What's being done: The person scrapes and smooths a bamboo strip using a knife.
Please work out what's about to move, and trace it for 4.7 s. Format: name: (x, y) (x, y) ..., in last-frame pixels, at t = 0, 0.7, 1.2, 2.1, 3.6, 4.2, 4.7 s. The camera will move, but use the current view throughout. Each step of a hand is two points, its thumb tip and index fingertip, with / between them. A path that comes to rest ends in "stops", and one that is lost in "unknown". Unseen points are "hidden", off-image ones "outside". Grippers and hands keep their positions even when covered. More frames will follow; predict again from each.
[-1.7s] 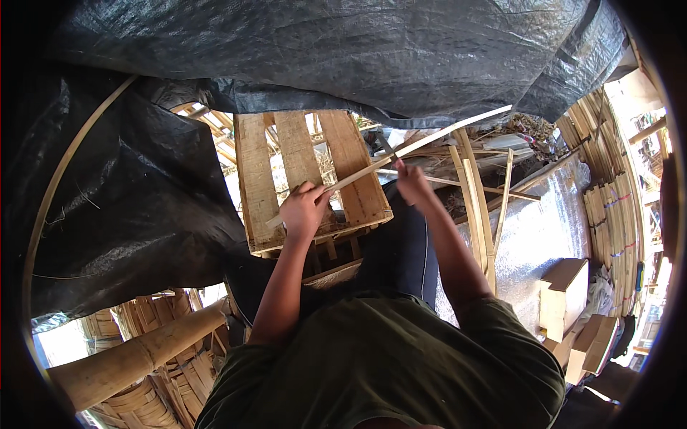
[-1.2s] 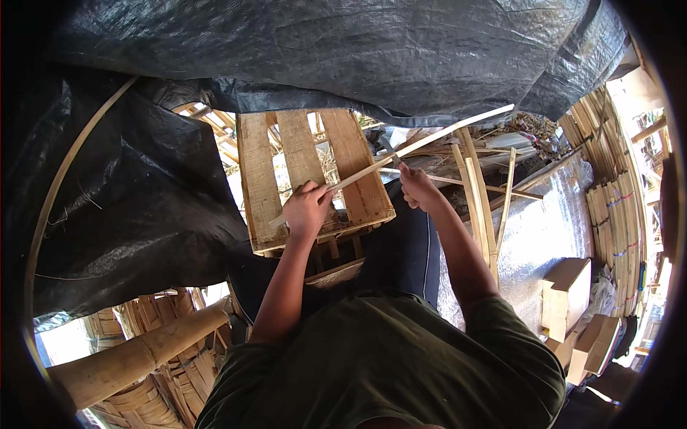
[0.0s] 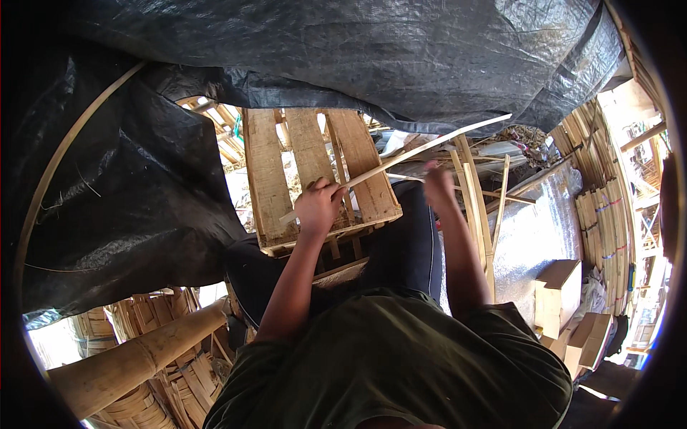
knife with pink handle: (428, 161) (413, 161) (410, 159) (403, 159) (416, 140) (385, 166) (380, 173)
left hand: (343, 189)/(338, 190) (344, 188)/(338, 188) (345, 188)/(339, 186) (335, 192)/(328, 190) (307, 191)/(303, 190) (323, 190)/(321, 187) (325, 192)/(324, 188)
right hand: (414, 175)/(408, 184) (413, 167)/(409, 175) (386, 174)/(392, 187) (379, 179)/(378, 184) (404, 143)/(408, 157) (404, 166)/(401, 180) (400, 167)/(400, 183)

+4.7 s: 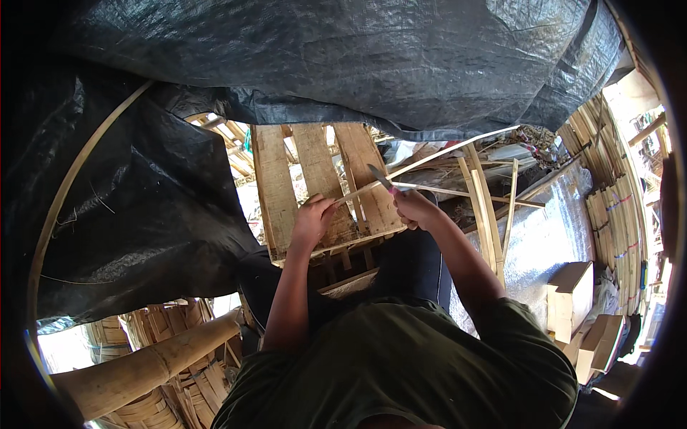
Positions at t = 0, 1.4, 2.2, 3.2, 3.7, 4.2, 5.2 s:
knife with pink handle: (388, 184) (423, 166) (423, 166) (424, 161) (426, 157) (427, 157) (391, 173)
right hand: (407, 177)/(408, 193) (426, 173)/(422, 187) (428, 169)/(423, 183) (436, 164)/(432, 177) (427, 161)/(422, 175) (418, 171)/(417, 185) (398, 174)/(403, 197)

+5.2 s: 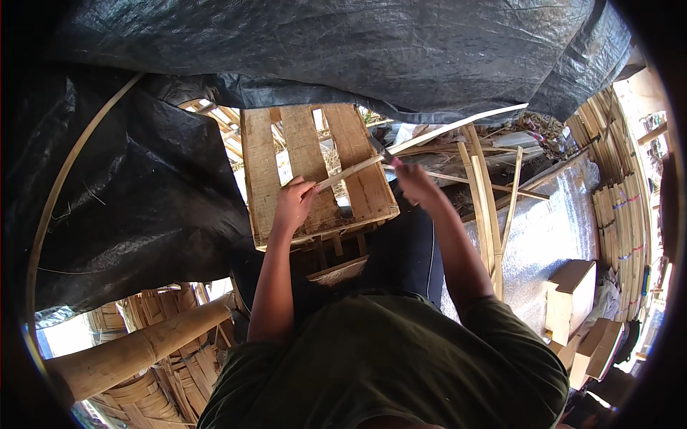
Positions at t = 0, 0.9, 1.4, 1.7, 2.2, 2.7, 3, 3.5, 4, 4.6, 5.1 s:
long pale bamboo strip: (403, 147) (407, 148) (410, 151) (407, 150) (408, 148) (404, 150) (404, 151) (404, 153) (414, 171) (346, 161) (317, 176)
knife with pink handle: (389, 157) (415, 154) (422, 158) (396, 170) (377, 171) (373, 151) (378, 147) (380, 152) (387, 163) (334, 168) (287, 201)
left hand: (318, 187)/(315, 184) (324, 185)/(321, 182) (325, 186)/(323, 182) (323, 187)/(322, 184) (323, 187)/(323, 182) (323, 187)/(323, 183) (326, 187)/(326, 183) (325, 188)/(325, 185) (325, 192)/(324, 187) (228, 222)/(228, 218) (223, 283)/(221, 273)
right hand: (395, 159)/(400, 183) (412, 160)/(407, 177) (399, 175)/(396, 185) (393, 173)/(391, 189) (381, 174)/(381, 186) (372, 163)/(378, 161) (373, 160)/(381, 156) (374, 162)/(381, 163) (379, 176)/(384, 181) (340, 178)/(339, 173) (301, 198)/(288, 189)

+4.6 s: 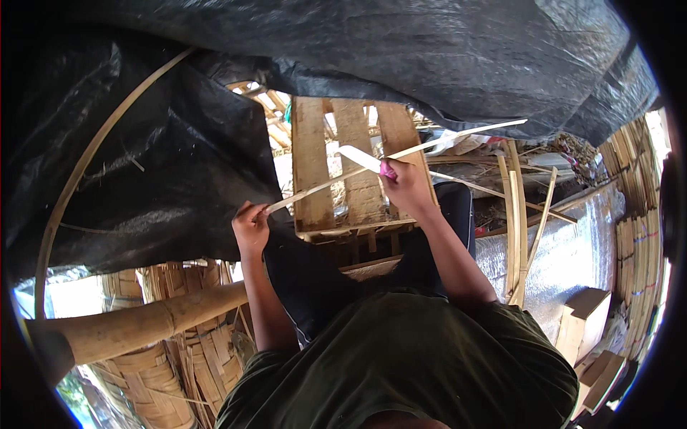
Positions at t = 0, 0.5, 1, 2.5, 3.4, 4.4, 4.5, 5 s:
long pale bamboo strip: (389, 160) (357, 172) (345, 173) (354, 171) stops
knife with pink handle: (377, 165) (325, 193) stops
black smartphone: hidden (248, 323) (266, 308) (291, 296) (293, 297) (269, 294) stops
left hand: (264, 208)/(266, 204) (251, 269)/(251, 258) (272, 324)/(258, 307) (290, 315)/(275, 285) (289, 316)/(279, 285) (288, 310)/(261, 303) (288, 311)/(262, 304) (273, 271)/(267, 257)
right hand: (382, 176)/(381, 171) (339, 192)/(327, 182) stops

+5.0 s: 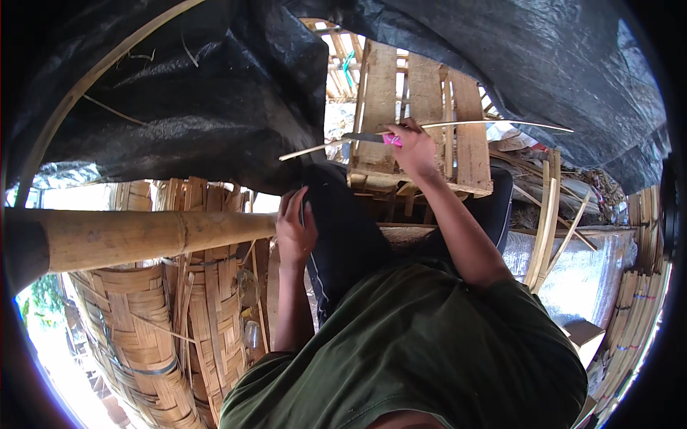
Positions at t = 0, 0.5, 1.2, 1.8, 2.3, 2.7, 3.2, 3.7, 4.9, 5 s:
long pale bamboo strip: (421, 128) (436, 127) (445, 140) (443, 133) (439, 134) (438, 133) (439, 114) (443, 132) stops
knife with pink handle: (381, 138) (437, 125) (480, 137) (537, 198) (536, 194) (539, 186) (502, 136) (512, 138) (496, 134) (498, 140)
left hand: (308, 207)/(306, 191) (364, 145)/(360, 119) (377, 138)/(383, 131) (388, 137)/(388, 135) (382, 137)/(383, 135) (384, 135)/(384, 134) (378, 124)/(378, 124) (404, 133)/(406, 133) (420, 142)/(412, 136) (419, 142)/(410, 136)
right hand: (396, 140)/(389, 126) (450, 138)/(445, 123) (488, 145)/(485, 134) (523, 199)/(518, 185) (517, 202)/(507, 191) (524, 186)/(521, 177) (494, 146)/(493, 134) (517, 141)/(508, 148) (502, 136)/(494, 146) (497, 137)/(490, 151)

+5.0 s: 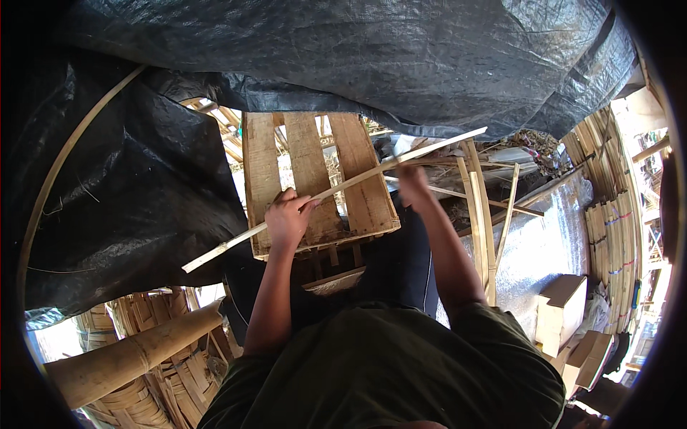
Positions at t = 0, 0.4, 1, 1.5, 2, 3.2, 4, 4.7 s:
long pale bamboo strip: (336, 189) (330, 191) (339, 191) (319, 200) (322, 199) (322, 200) (327, 195) (346, 176)
knife with pink handle: (398, 164) (401, 157) (394, 167) (361, 177) (386, 166) (355, 180) (366, 169) (404, 154)
left hand: (313, 203)/(303, 200) (316, 202)/(307, 199) (322, 199)/(313, 199) (327, 201)/(317, 201) (323, 203)/(313, 205) (321, 203)/(312, 204) (312, 206)/(304, 202) (298, 203)/(291, 203)
right hand: (395, 162)/(394, 177) (402, 156)/(402, 170) (377, 171)/(387, 180) (376, 174)/(386, 182) (377, 170)/(383, 187) (359, 178)/(363, 175) (366, 176)/(373, 166) (403, 155)/(404, 164)

